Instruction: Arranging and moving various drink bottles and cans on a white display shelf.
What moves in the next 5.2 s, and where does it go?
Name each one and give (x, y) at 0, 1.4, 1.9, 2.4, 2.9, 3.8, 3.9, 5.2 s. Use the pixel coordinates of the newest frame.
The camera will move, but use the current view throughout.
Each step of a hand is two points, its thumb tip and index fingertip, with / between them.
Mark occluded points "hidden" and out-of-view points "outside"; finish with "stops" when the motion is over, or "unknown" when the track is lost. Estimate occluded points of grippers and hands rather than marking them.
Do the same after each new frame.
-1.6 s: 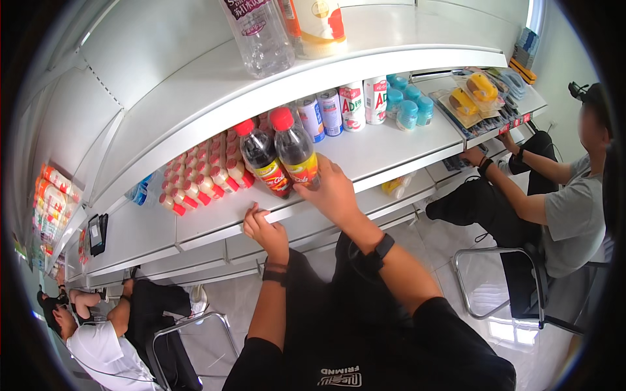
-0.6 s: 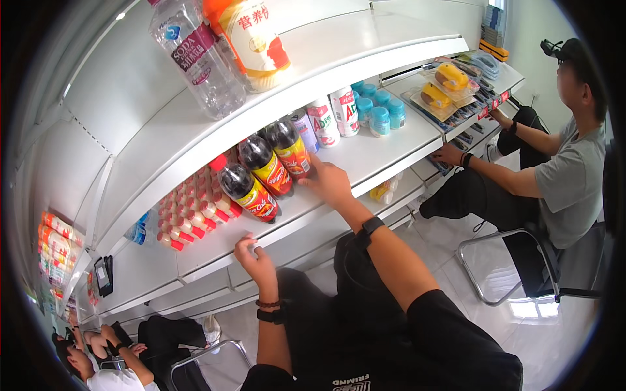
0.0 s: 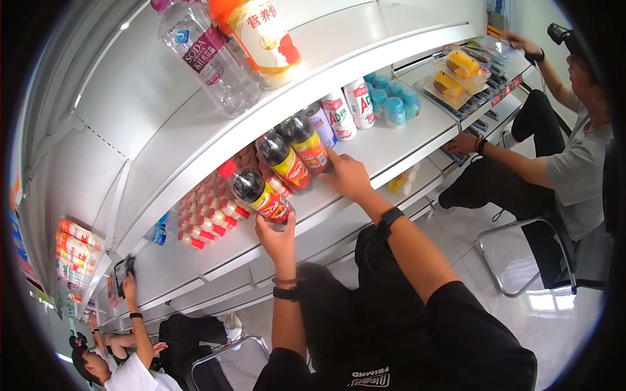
cola bottle with red cap: (258, 195) (178, 249) stops
cola bottle with red cap: (284, 161) (284, 161) (286, 164) (261, 191) (190, 238) (184, 237) stops
cola bottle with red cap: (306, 143) (311, 144) (317, 144) (320, 132) (318, 131) (313, 130) (315, 130) (334, 138)
left hand: (292, 214)/(264, 208) (209, 257)/(191, 260) (316, 190)/(278, 186) (292, 204)/(266, 203) (221, 243)/(206, 250) (222, 248)/(223, 264) (221, 249)/(222, 264) (185, 262)/(191, 263)
right hand: (323, 178)/(327, 145) (327, 178)/(331, 143) (330, 179)/(331, 144) (334, 169)/(336, 137) (333, 170)/(336, 139) (326, 170)/(334, 138) (325, 170)/(334, 138) (343, 175)/(353, 160)

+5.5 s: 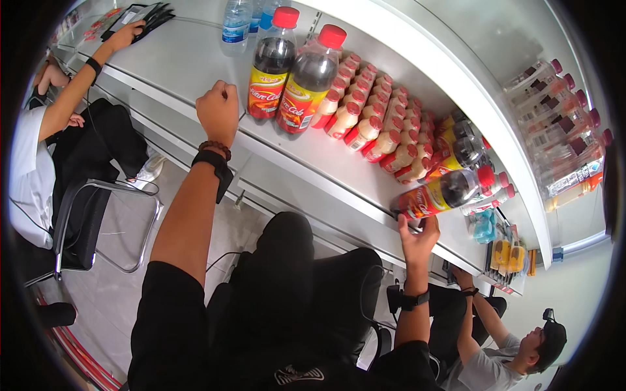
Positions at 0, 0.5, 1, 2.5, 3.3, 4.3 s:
cola bottle with red cap: (440, 195) (362, 115) (346, 104) stops
cola bottle with red cap: (457, 157) (457, 157) (457, 157) (383, 130) (376, 128) (376, 128)
cola bottle with red cap: hidden hidden hidden (451, 137) (444, 145) (446, 196)
right hand: (399, 215)/(417, 207) (325, 160)/(351, 151) (332, 163)/(353, 147) (366, 141)/(391, 134) (459, 136)/(470, 132) (434, 197)/(462, 183)

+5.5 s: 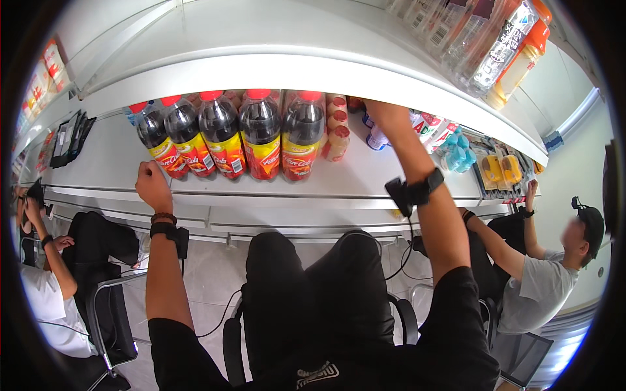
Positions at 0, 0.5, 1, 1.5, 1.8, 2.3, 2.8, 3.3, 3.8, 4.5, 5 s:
cola bottle with red cap: hidden hidden (361, 106) (372, 148) (346, 142) stops
left hand: (150, 161)/(153, 169) (151, 163)/(154, 169) (152, 161)/(155, 168) (150, 161)/(153, 169) (150, 162)/(154, 169) (151, 162)/(155, 168) (148, 162)/(152, 171) (146, 162)/(150, 168) (134, 198)/(139, 200) unknown
right hand: (368, 79)/(368, 71) (382, 77)/(384, 70) (375, 106)/(379, 94) (379, 132)/(395, 116) (349, 105)/(362, 97) (329, 167)/(345, 143) (330, 180)/(345, 150) (363, 180)/(368, 162) (352, 183)/(359, 165) (356, 179)/(360, 160) (364, 180)/(367, 161)

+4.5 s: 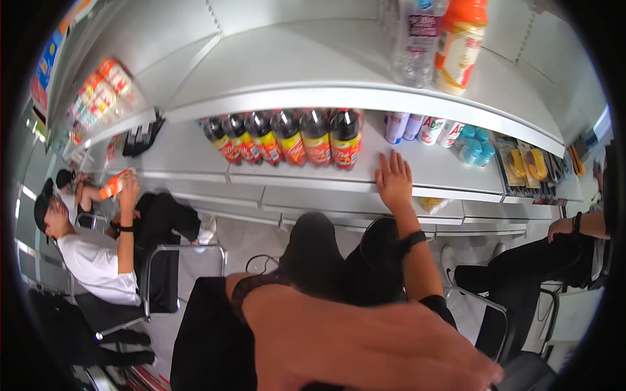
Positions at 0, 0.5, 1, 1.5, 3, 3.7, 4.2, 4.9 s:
right hand: (380, 171)/(384, 154) (387, 172)/(390, 156) (385, 172)/(389, 155) (383, 174)/(387, 156) (378, 169)/(384, 153) (379, 167)/(387, 149) (392, 139)/(405, 130) (375, 97)/(377, 90)

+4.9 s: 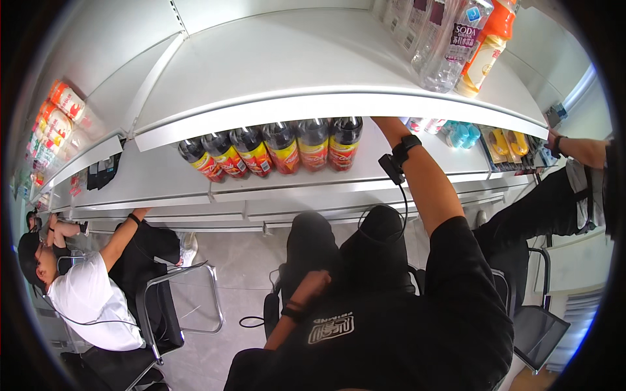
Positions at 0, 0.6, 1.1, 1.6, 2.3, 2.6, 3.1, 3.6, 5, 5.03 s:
slim blue and white can: hidden hidden hidden (396, 120) (361, 123) (362, 122) (362, 122) hidden hidden hidden
slim blue and white can: hidden hidden hidden hidden hidden hidden (398, 122) (366, 131) (369, 116) (369, 116)
right hand: (356, 87)/(358, 79) (386, 104)/(382, 98) (368, 94)/(366, 88) (409, 114)/(410, 108) (364, 108)/(366, 98) (388, 96)/(392, 89) (399, 130)/(405, 122) (371, 121)/(381, 107) (374, 147)/(389, 123) (371, 148)/(385, 125)

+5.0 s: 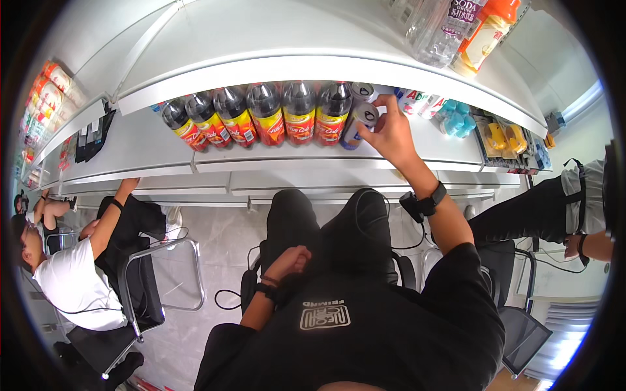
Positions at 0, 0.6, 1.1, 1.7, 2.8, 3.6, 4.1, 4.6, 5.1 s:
slim blue and white can: hidden hidden (387, 88) (392, 130) (367, 87) hidden hidden hidden hidden
right hand: (362, 125)/(378, 103) (390, 67)/(392, 59) (390, 81)/(391, 70) (394, 126)/(403, 108) (369, 94)/(383, 91) (374, 65)/(376, 59) (386, 76)/(385, 70) (366, 65)/(367, 54) (385, 65)/(389, 62)

